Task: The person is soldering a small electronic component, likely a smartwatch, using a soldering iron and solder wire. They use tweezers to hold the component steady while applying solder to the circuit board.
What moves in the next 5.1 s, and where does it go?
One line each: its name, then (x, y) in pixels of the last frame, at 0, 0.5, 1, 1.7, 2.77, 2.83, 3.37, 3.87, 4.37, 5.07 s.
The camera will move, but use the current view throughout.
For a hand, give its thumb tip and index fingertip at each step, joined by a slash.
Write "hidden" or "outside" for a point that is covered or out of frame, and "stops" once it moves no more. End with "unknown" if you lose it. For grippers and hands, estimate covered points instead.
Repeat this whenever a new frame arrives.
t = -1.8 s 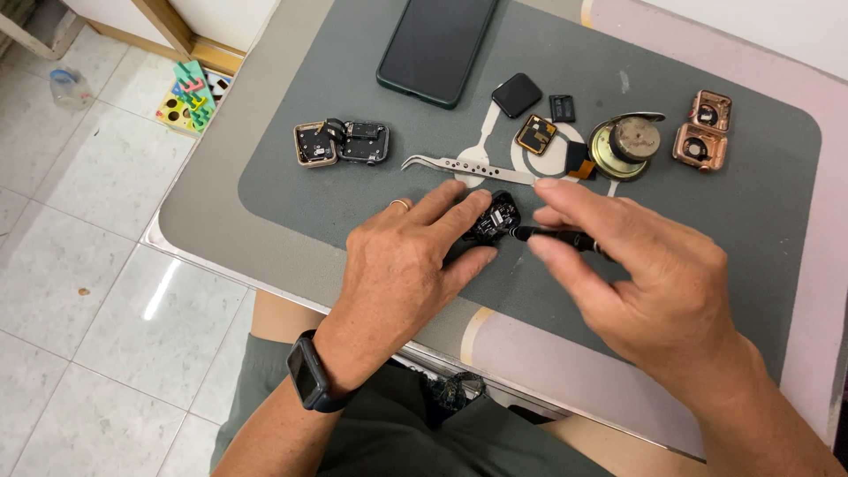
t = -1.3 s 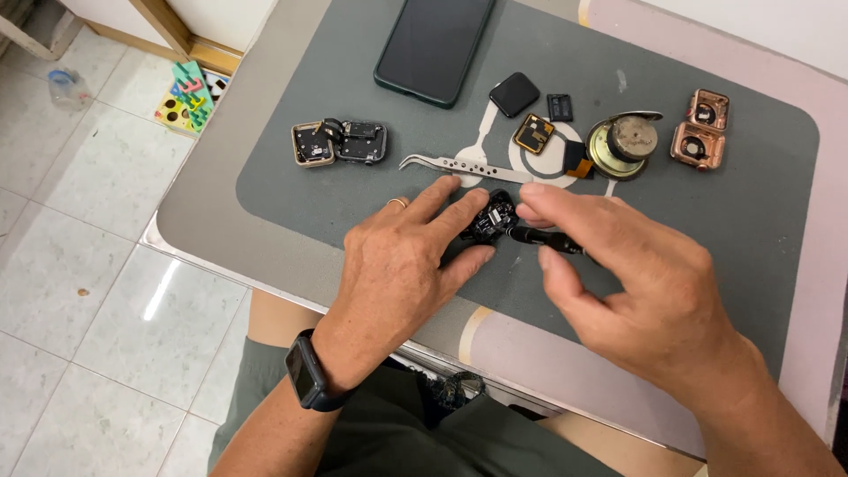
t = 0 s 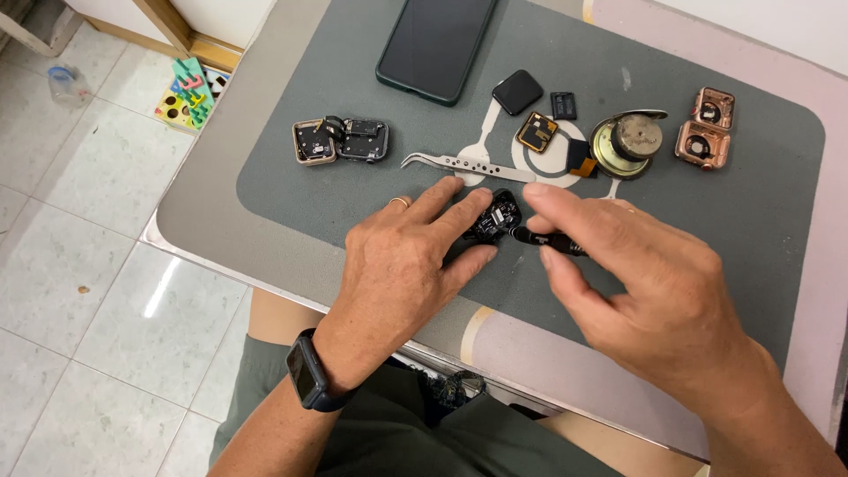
black precision screwdriver: (559, 241) (562, 240) (559, 242) (563, 242) (570, 242) (571, 240) (654, 392) outside (670, 250) (597, 249)
curved metal tweezers: (470, 166) (470, 166) (470, 166) (470, 166) (470, 166) (470, 166) (470, 166) (513, 169) (443, 202) (456, 262)
left hand: (490, 246)/(486, 196) (488, 248)/(485, 196) (489, 249)/(485, 195) (490, 250)/(486, 195) (489, 246)/(485, 195) (489, 246)/(486, 195) (477, 257)/(501, 204) (454, 155)/(468, 172) (437, 216)/(442, 183) (470, 270)/(479, 252)
right hand: (552, 239)/(535, 199) (527, 245)/(541, 188) (562, 247)/(532, 202) (541, 246)/(540, 193) (552, 230)/(548, 186) (555, 229)/(552, 184) unknown

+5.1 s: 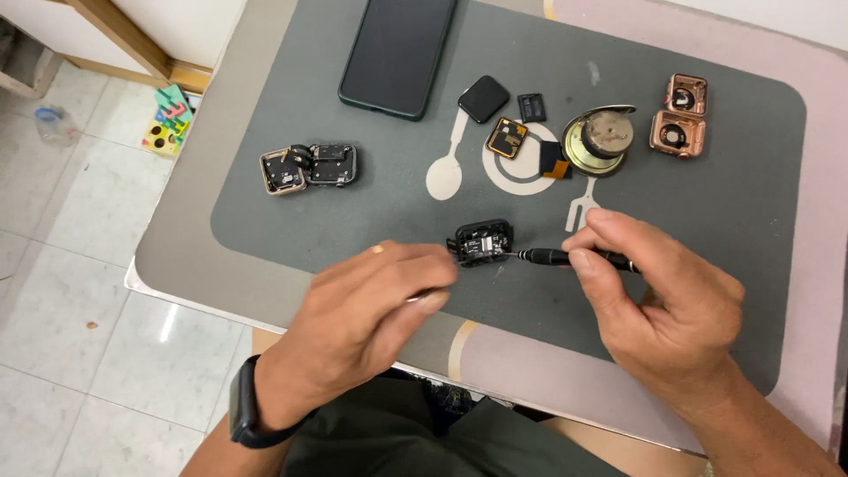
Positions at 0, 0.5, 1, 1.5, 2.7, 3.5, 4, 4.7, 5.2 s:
black precision screwdriver: (572, 258) (575, 263) (571, 261) (568, 262) (522, 253) (509, 252) (506, 253) (573, 279) hidden
curved metal tweezers: (424, 291) (456, 291) (438, 281) (430, 279) (414, 282) (413, 278) (411, 279) (411, 283) (410, 286)
left hand: (438, 298)/(447, 279) (467, 290)/(478, 272) (458, 285)/(464, 255) (450, 276)/(462, 255) (445, 272)/(455, 257) (445, 273)/(456, 253) (445, 271)/(457, 251) (446, 273)/(456, 259) (445, 275)/(456, 260)
right hand: (582, 248)/(598, 219) (571, 250)/(584, 226) (568, 250)/(580, 225) (566, 251)/(579, 226) (540, 236)/(545, 221) (526, 245)/(531, 230) (523, 245)/(523, 234) (520, 258)/(486, 259) (522, 273)/(492, 266)

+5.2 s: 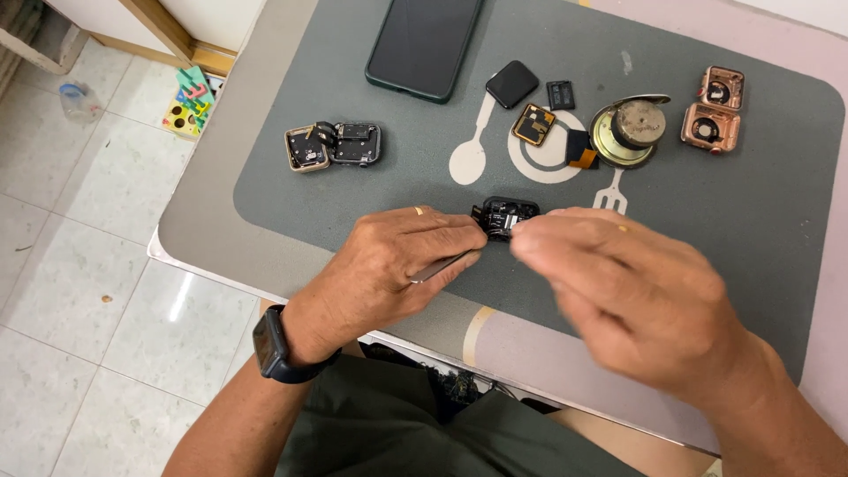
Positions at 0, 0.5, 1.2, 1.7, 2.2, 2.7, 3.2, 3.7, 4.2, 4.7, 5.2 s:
black precision screwdriver: hidden hidden outside outside outside outside outside (807, 159) (721, 192) (593, 237) (586, 256)
curved metal tweezers: (440, 266) (439, 259) (444, 247) (629, 118) (622, 120) (620, 121) (623, 133) (526, 112) (478, 206) (493, 235) (492, 252)
left hand: (476, 257)/(487, 243) (475, 255)/(486, 239) (477, 255)/(488, 240) (662, 136)/(667, 129) (651, 135)/(651, 131) (647, 135)/(647, 138) (648, 145)/(657, 130) (562, 114)/(572, 94) (489, 198)/(504, 177) (481, 215)/(501, 205) (479, 232)/(490, 221)
right hand: (559, 258)/(530, 248) (559, 245)/(550, 226) outside outside outside outside outside (803, 112)/(825, 66) (678, 177)/(747, 114) (574, 226)/(591, 213) (563, 242)/(572, 238)

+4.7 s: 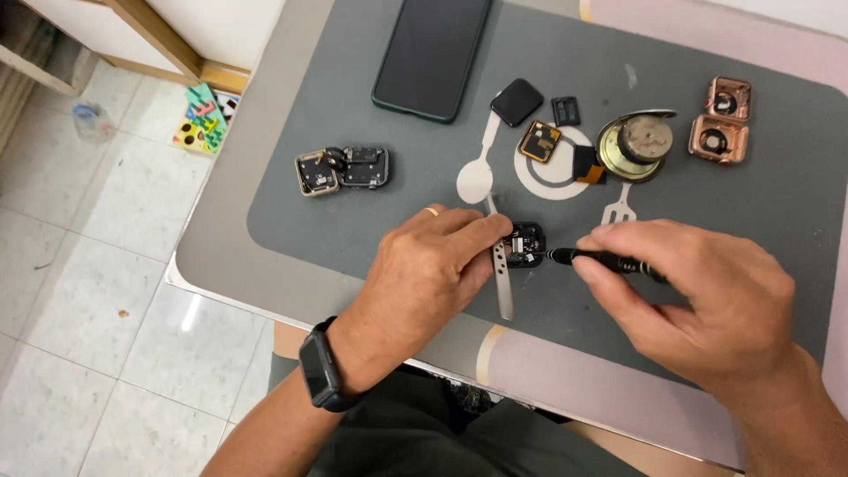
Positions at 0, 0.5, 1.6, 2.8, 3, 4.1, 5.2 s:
black precision screwdriver: (599, 261) (592, 281) (574, 291) (581, 278) (576, 288) (559, 279) (540, 271)
curved metal tweezers: (500, 258) (499, 275) (499, 273) (439, 312) (441, 322) stops
left hand: (486, 238)/(506, 229) (485, 255)/(495, 244) (485, 253)/(494, 246) (471, 312)/(477, 285) (472, 309)/(480, 288) stops
right hand: (580, 250)/(596, 237) (570, 266)/(578, 263) (549, 284)/(570, 286) (568, 257)/(571, 243) (546, 270)/(557, 263) (544, 277)/(547, 257) (555, 266)/(568, 275)

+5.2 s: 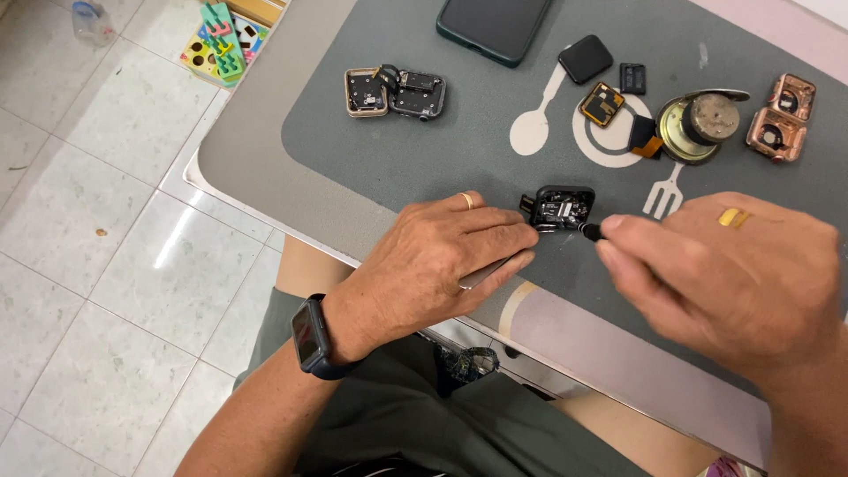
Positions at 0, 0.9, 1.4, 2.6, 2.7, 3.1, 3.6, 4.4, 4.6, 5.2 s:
black precision screwdriver: (595, 232) (588, 233) (600, 235) (602, 233) (632, 239) (635, 240) (606, 236) (651, 239) (627, 234) (618, 232)
curved metal tweezers: (493, 268) (495, 267) (494, 267) (496, 268) (492, 270) (498, 267) (498, 266) (494, 211) (494, 234) (500, 257)
left hand: (532, 258)/(537, 240) (534, 258)/(536, 242) (532, 258)/(537, 241) (532, 257)/(536, 245) (531, 257)/(536, 242) (525, 256)/(530, 239) (530, 257)/(533, 243) (531, 213)/(555, 194) (529, 222)/(572, 198) (531, 221)/(566, 213)
right hand: (614, 229)/(626, 239) (631, 237)/(602, 240) (615, 238)/(620, 228) (628, 232)/(622, 221) (620, 232)/(627, 211) (632, 242)/(646, 216) (623, 243)/(623, 232) (661, 220)/(637, 210) (658, 221)/(634, 214) (654, 224)/(635, 218)

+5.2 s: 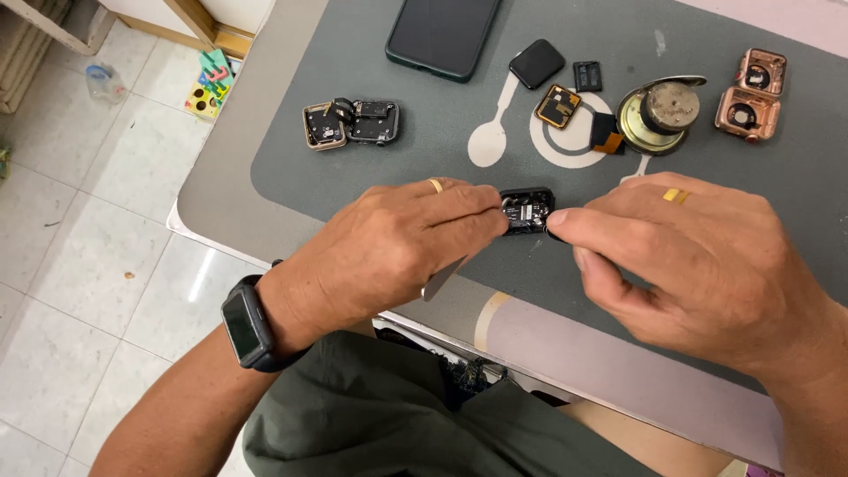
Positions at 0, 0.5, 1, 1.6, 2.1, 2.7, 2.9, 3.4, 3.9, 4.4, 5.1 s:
black precision screwdriver: (556, 236) hidden hidden (561, 231) (586, 254) (609, 287) (616, 291) (611, 295) (662, 243) (586, 235) (572, 232)
curved metal tweezers: (447, 272) (473, 325) (459, 319) (423, 199) (427, 176) (591, 88) (623, 86) (627, 86) (444, 73) (450, 302) (485, 302)
left hand: (474, 233)/(505, 221) (501, 240)/(504, 235) (488, 247)/(502, 234) (457, 201)/(468, 195) (449, 180)/(466, 179) (644, 104)/(643, 106) (667, 101)/(665, 101) (666, 108)/(667, 92) (523, 91)/(514, 57) (485, 285)/(483, 261) (490, 276)/(503, 253)
right hand: (594, 223)/(565, 221) (598, 223)/(556, 228) (597, 222)/(562, 223) (600, 229)/(574, 222) (579, 272)/(552, 260) (585, 278)/(556, 274) (594, 274)/(565, 274) (581, 273)/(564, 276) (624, 221)/(606, 203) (604, 251)/(593, 229) (580, 251)/(593, 239)

